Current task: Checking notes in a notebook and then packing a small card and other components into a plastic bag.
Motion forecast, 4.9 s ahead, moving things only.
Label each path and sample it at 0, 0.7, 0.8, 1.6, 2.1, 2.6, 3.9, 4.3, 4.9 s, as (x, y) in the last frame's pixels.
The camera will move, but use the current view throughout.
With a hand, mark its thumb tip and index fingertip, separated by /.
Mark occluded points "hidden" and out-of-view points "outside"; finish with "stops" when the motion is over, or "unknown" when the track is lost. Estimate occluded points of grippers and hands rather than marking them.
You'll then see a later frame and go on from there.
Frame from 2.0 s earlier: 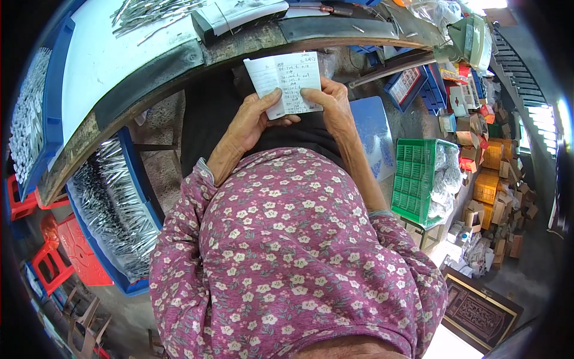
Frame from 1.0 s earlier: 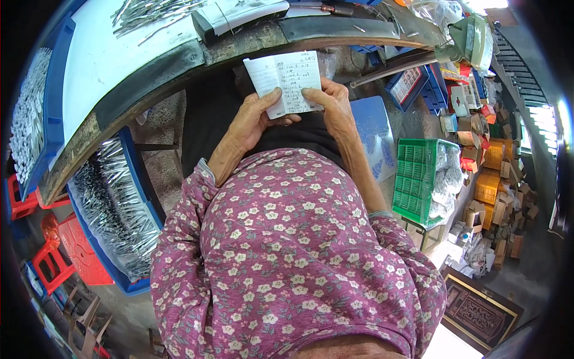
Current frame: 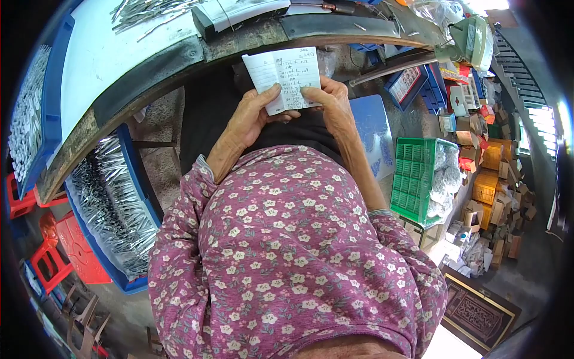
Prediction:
right hand: (306, 91)/(299, 83) (308, 92)/(302, 90) (308, 93)/(302, 90) (307, 93)/(301, 86) (308, 98)/(303, 96) unknown

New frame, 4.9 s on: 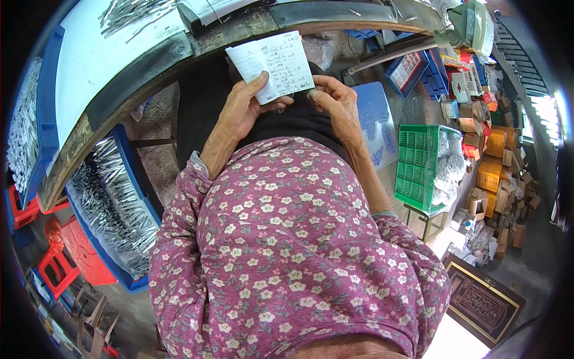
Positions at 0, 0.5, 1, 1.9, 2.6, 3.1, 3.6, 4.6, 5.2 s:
right hand: (314, 94)/(309, 83) (317, 92)/(313, 78) (313, 92)/(314, 76) (297, 94)/(301, 78) (298, 95)/(305, 78) (303, 96)/(313, 74) (305, 96)/(312, 76) (323, 73)/(318, 65) (315, 71)/(307, 65)

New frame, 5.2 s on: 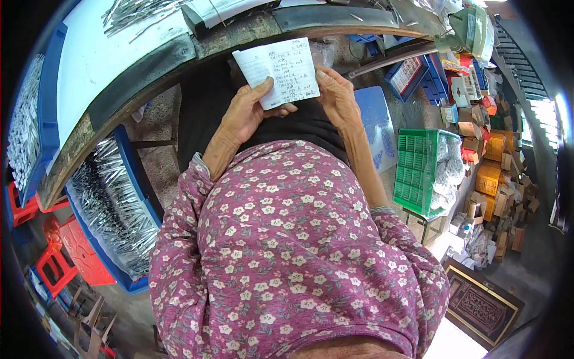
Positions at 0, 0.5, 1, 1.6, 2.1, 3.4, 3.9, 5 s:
right hand: (320, 74)/(312, 68) (320, 73)/(311, 69) (319, 74)/(310, 69) (320, 73)/(310, 69) (320, 72)/(309, 69) (320, 72)/(307, 69) (319, 74)/(308, 69) (287, 100)/(298, 73)

